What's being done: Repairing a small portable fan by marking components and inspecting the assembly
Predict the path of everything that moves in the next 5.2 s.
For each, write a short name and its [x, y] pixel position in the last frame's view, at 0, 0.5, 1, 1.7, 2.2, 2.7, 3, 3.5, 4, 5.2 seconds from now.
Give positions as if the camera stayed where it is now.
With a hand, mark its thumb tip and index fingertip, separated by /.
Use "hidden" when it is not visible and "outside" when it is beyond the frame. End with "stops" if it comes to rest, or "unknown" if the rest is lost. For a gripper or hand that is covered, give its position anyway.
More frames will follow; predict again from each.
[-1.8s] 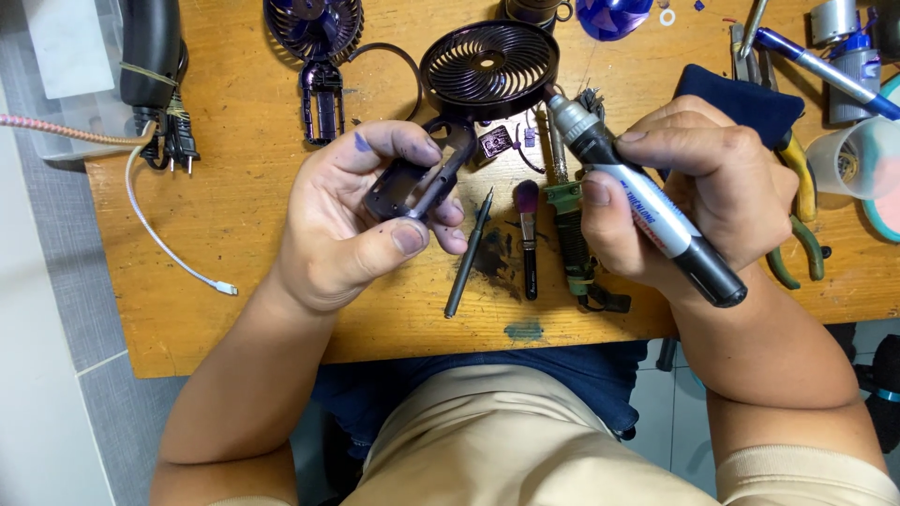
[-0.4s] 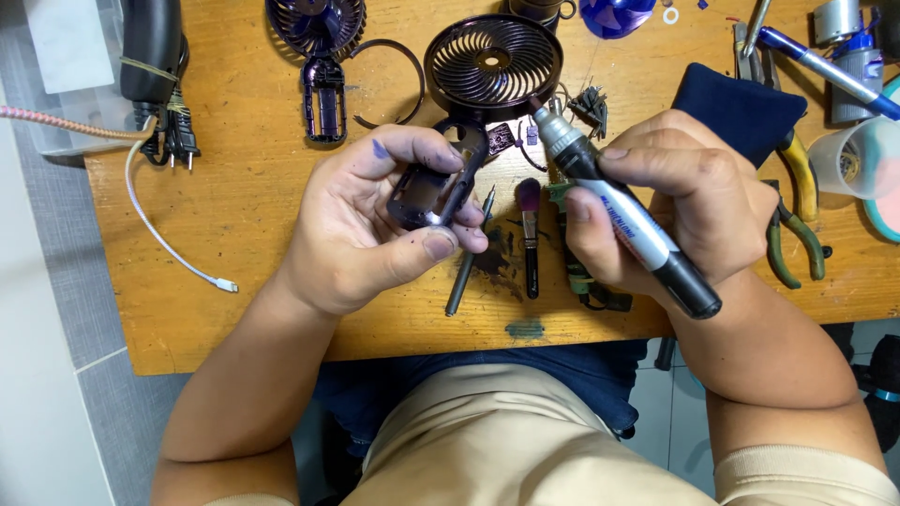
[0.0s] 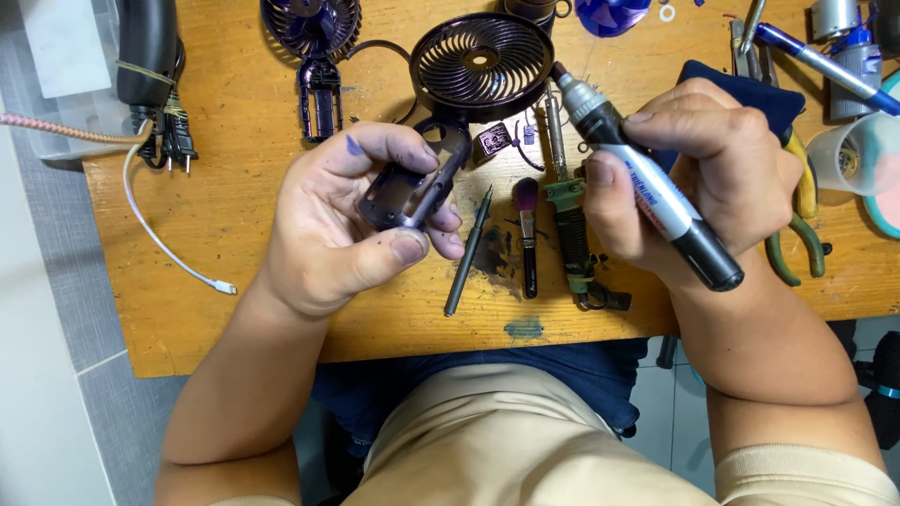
dark purple fan housing half with spiral grille and handle: [464, 101] [466, 102] [485, 140] [522, 164] [461, 203] [431, 131] [462, 161] [461, 154] [459, 157] [462, 168]
black and grey Thien Long marker: [650, 183] [757, 128] [706, 123] [705, 164] [647, 196] [703, 209] [672, 209] [628, 202] [616, 225] [618, 227]
left hand: [420, 242]/[424, 168] [344, 223]/[377, 155] [310, 207]/[366, 161] [406, 191]/[448, 164] [424, 270]/[433, 254] [403, 206]/[409, 164] [438, 239]/[419, 219] [431, 229]/[418, 216] [416, 214]/[412, 202] [411, 223]/[404, 222]
right hand: [604, 154]/[641, 129] [738, 108]/[767, 50] [617, 135]/[722, 95] [621, 167]/[689, 146] [592, 204]/[619, 198] [650, 201]/[673, 152] [615, 221]/[641, 148] [556, 209]/[575, 148] [546, 223]/[562, 166] [548, 220]/[567, 176]

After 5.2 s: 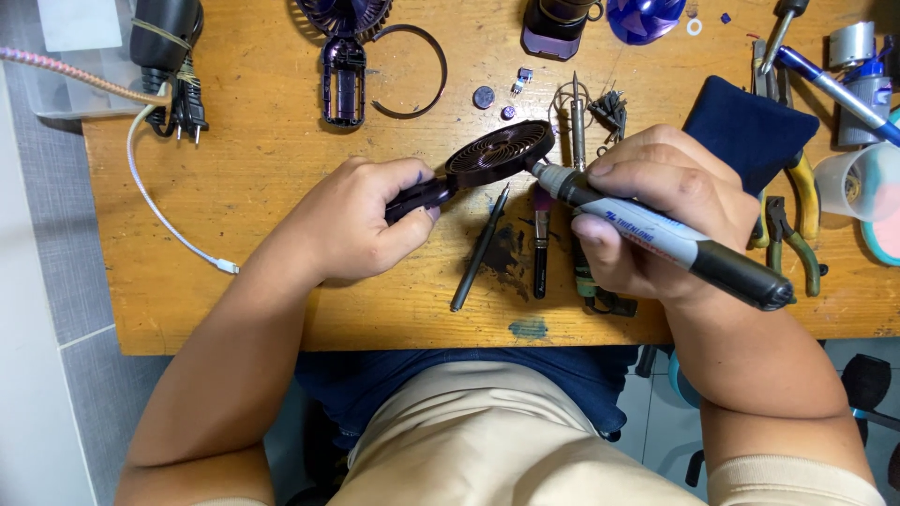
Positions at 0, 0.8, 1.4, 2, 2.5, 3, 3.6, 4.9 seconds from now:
dark purple fan housing half with spiral grille and handle: [482, 163] [480, 165] [480, 166] [481, 169] [480, 172] [468, 163] [463, 149] [481, 170]
black and grey Thien Long marker: [651, 232] [711, 199] [648, 233] [683, 228] [702, 211] [766, 194] [725, 226] [701, 236]
left hand: [426, 214]/[418, 213] [420, 216]/[419, 211] [420, 219]/[423, 205] [420, 219]/[427, 204] [416, 222]/[421, 212] [414, 207]/[430, 183] [423, 193]/[446, 157] [423, 200]/[444, 171]
right hand: [581, 220]/[601, 178] [639, 184]/[645, 150] [580, 235]/[587, 183] [607, 210]/[620, 169] [632, 191]/[644, 151] [711, 197]/[718, 137] [667, 230]/[665, 171] [619, 237]/[619, 186]

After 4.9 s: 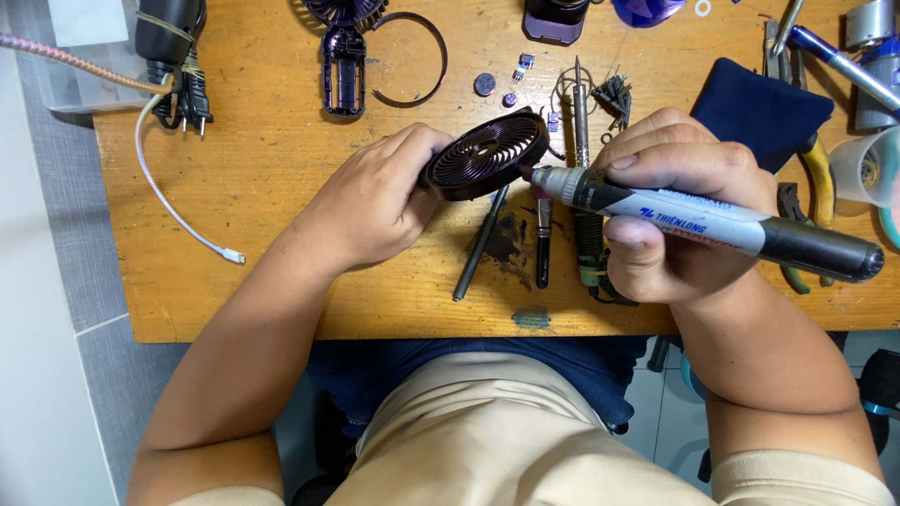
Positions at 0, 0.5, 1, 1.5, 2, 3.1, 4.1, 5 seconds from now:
dark purple fan housing half with spiral grille and handle: [481, 159] [477, 160] [470, 157] [481, 172] [483, 171] [482, 174] [474, 184] [445, 135]
black and grey Thien Long marker: [699, 221] [715, 200] [694, 166] [708, 225] [681, 234] [706, 233] [723, 223] [615, 137]
left hand: [423, 190]/[444, 160] [421, 186]/[445, 162] [422, 186]/[445, 162] [418, 200]/[447, 166] [420, 200]/[447, 162] [414, 197]/[444, 166] [425, 201]/[453, 175] [479, 206]/[514, 204]
right hand: [615, 222]/[616, 171] [630, 196]/[636, 150] [620, 169]/[626, 122] [631, 236]/[630, 178] [603, 236]/[609, 185] [621, 225]/[627, 179] [642, 210]/[653, 167] [533, 206]/[594, 97]

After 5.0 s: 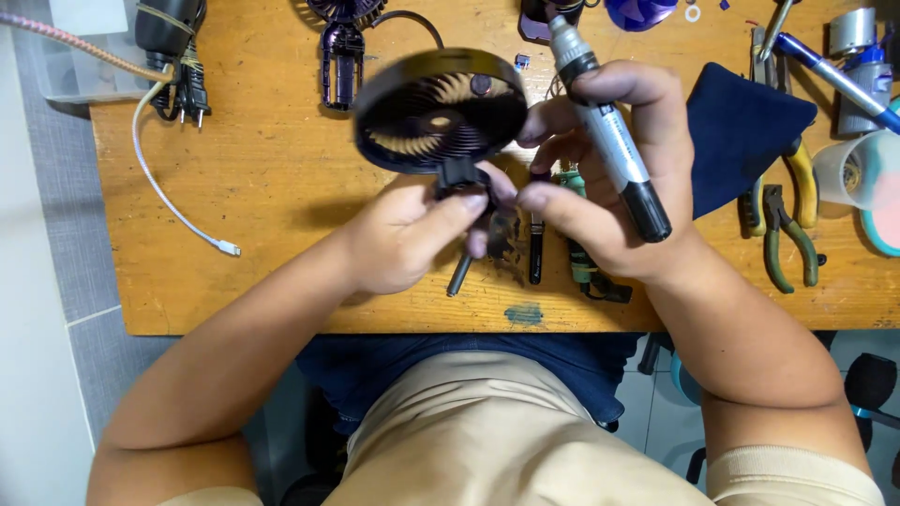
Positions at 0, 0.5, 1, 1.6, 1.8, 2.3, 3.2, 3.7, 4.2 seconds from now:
dark purple fan housing half with spiral grille and handle: [444, 129] [527, 105] [481, 130] [475, 145] [475, 144] [489, 144] [491, 147] [488, 147] [486, 152]
black and grey Thien Long marker: [610, 132] [671, 132] [604, 148] [617, 148] [686, 132] [676, 240] [637, 257] [651, 249] [669, 228]
left hand: [477, 200]/[511, 199] [529, 244]/[503, 239] [485, 167]/[467, 82] [470, 146]/[464, 127] [460, 138]/[459, 126] [484, 148]/[478, 130] [481, 147]/[480, 135] [470, 140]/[479, 136] [479, 147]/[474, 142]
right hand: [530, 199]/[591, 93] [569, 154]/[654, 80] [560, 115]/[585, 125] [544, 141]/[597, 132] [602, 146]/[682, 114] [606, 236]/[621, 179] [565, 248]/[569, 197] [570, 235]/[578, 182] [592, 210]/[600, 163]

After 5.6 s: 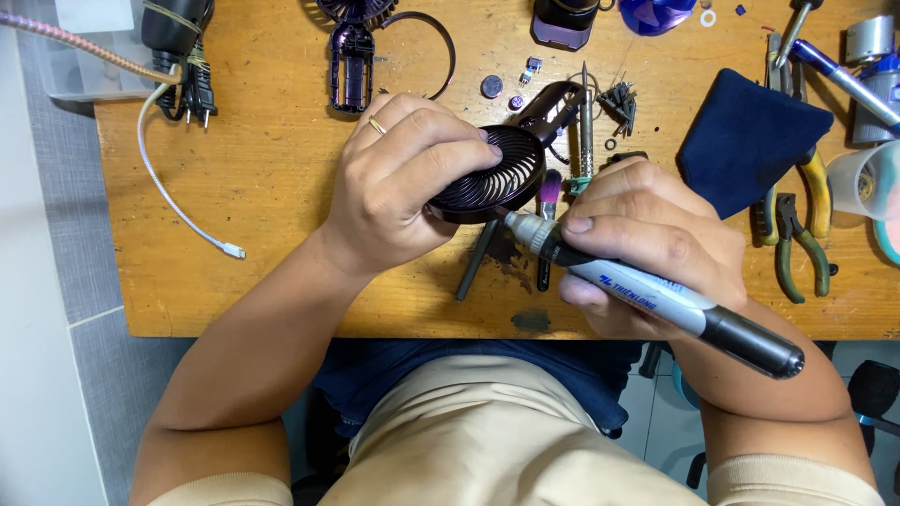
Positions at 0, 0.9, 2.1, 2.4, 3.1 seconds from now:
black and grey Thien Long marker: [647, 292] [695, 231] [646, 286] [664, 276] [683, 253]
left hand: [489, 159]/[495, 154] [491, 166]/[486, 157] [488, 153]/[485, 148] [487, 152]/[483, 150] [483, 174]/[475, 159]
right hand: [567, 282]/[571, 229] [611, 216]/[619, 164] [561, 271]/[581, 216] [580, 261]/[598, 202] [600, 233]/[615, 178]

